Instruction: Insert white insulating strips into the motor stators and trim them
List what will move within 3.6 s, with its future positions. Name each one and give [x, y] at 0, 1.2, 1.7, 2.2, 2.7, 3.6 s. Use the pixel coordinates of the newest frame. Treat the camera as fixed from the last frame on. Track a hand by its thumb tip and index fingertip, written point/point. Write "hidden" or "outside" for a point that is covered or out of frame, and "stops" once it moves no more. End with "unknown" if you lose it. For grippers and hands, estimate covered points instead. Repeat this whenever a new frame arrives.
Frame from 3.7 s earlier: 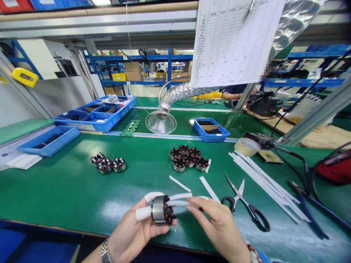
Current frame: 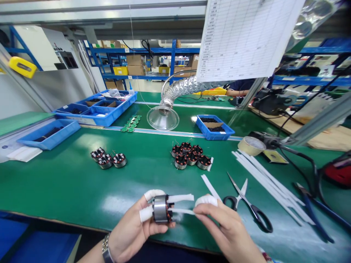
motor stator with copper windings: [162, 209] [178, 236] [177, 240] [175, 240] [153, 196] [158, 203]
short white insulating strip: [182, 211] [203, 240] [198, 244] [198, 245] [167, 182] [171, 197]
short white insulating strip: [209, 187] [209, 187] [209, 187] [209, 187] [204, 183] [185, 200]
left hand: [161, 205]/[163, 194] [171, 233]/[173, 215] [172, 238]/[172, 222] [172, 234]/[171, 220] [156, 196]/[154, 184] [163, 203]/[163, 191]

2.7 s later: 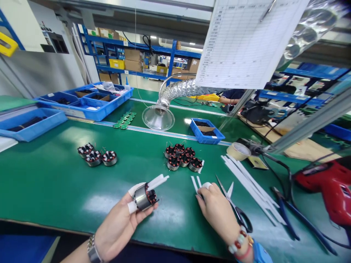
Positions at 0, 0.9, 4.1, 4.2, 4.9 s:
motor stator with copper windings: [145, 197] [149, 204] [164, 239] [152, 215] [144, 209]
short white insulating strip: [159, 183] [163, 199] hidden hidden hidden
short white insulating strip: [195, 185] [177, 202] [187, 236] [178, 223] [163, 228]
short white insulating strip: [200, 183] [200, 183] [200, 183] [198, 185] [181, 203]
left hand: [147, 197]/[146, 185] [155, 204]/[155, 192] [161, 237]/[162, 220] [152, 215]/[151, 201] [149, 207]/[151, 193]
right hand: [200, 194]/[198, 198] [196, 195]/[192, 196] [180, 233]/[167, 214] [180, 215]/[172, 197] [198, 213]/[192, 209]

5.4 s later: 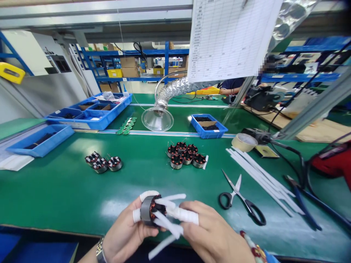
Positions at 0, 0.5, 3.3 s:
motor stator with copper windings: [152, 210] [154, 217] [174, 237]
short white insulating strip: [168, 224] [173, 238] hidden
left hand: [157, 209]/[158, 195] [156, 215]/[159, 200] [169, 236]/[168, 218]
right hand: [191, 229]/[184, 235] [213, 218]/[211, 222] unknown

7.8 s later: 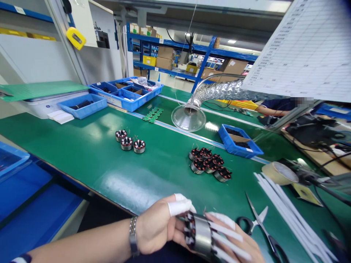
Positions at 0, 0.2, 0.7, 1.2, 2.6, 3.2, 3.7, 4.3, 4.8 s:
motor stator with copper windings: [199, 234] [188, 214] [182, 189] [190, 191] [191, 194] stops
black-handled scissors: [259, 221] [259, 221] [263, 222] [252, 214] [215, 214] [210, 207] [211, 207] [210, 206] [211, 209]
left hand: [191, 211]/[192, 211] [186, 207]/[183, 198] [186, 201]/[188, 170] [189, 197]/[195, 185] [197, 187]/[198, 193] [190, 185]/[187, 186] [185, 178]/[184, 180] [193, 192]/[196, 196] [191, 186]/[187, 190]
right hand: [217, 237]/[207, 220] [241, 220]/[236, 203] [254, 233]/[259, 226] [275, 242]/[260, 220] [226, 229]/[216, 213] [222, 221]/[212, 205] [221, 220]/[212, 204] [218, 216]/[210, 202] [220, 222]/[212, 209]

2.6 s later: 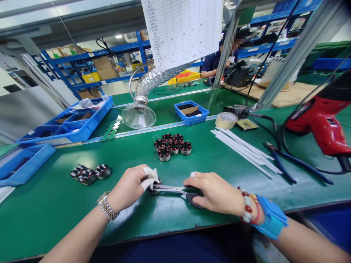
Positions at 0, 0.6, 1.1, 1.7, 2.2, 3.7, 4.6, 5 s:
motor stator with copper windings: [154, 188] [154, 187] [154, 187] [154, 187] [154, 187] [158, 192] [165, 197] [165, 198]
black-handled scissors: [181, 190] [176, 187] [177, 186] [176, 186] [178, 188] [195, 213] [195, 209] [195, 207]
bunch of white strip offcuts: hidden [150, 175] [145, 178] [149, 175] [148, 177] [167, 172] stops
left hand: [155, 179]/[160, 183] [146, 182]/[147, 183] [138, 179]/[141, 180] [153, 185]/[160, 187] [150, 182]/[148, 187] [158, 202]/[158, 185] [171, 194]/[174, 191] [168, 192]/[171, 189]
right hand: [193, 196]/[184, 187] [189, 191]/[180, 183] [188, 191]/[180, 182] [186, 190]/[177, 182] [189, 193]/[182, 186] [219, 225]/[203, 206] [217, 221]/[201, 205] [217, 215]/[201, 204]

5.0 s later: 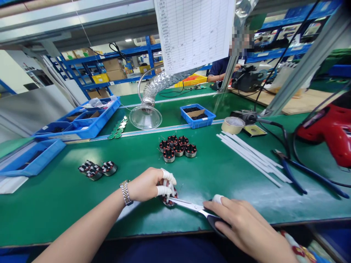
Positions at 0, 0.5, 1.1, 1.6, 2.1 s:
motor stator with copper windings: [169, 198] [169, 197] [168, 195] [166, 196] [102, 165]
black-handled scissors: [200, 209] [195, 205] [234, 188] [228, 175] [223, 172]
left hand: [173, 192]/[176, 190] [171, 189]/[172, 183] [170, 169]/[174, 159] [164, 206]/[166, 200] [111, 160]/[114, 155]
right hand: [222, 220]/[206, 207] [214, 212]/[200, 204] [246, 199]/[239, 186] [233, 184]/[232, 179] [231, 185]/[232, 175]

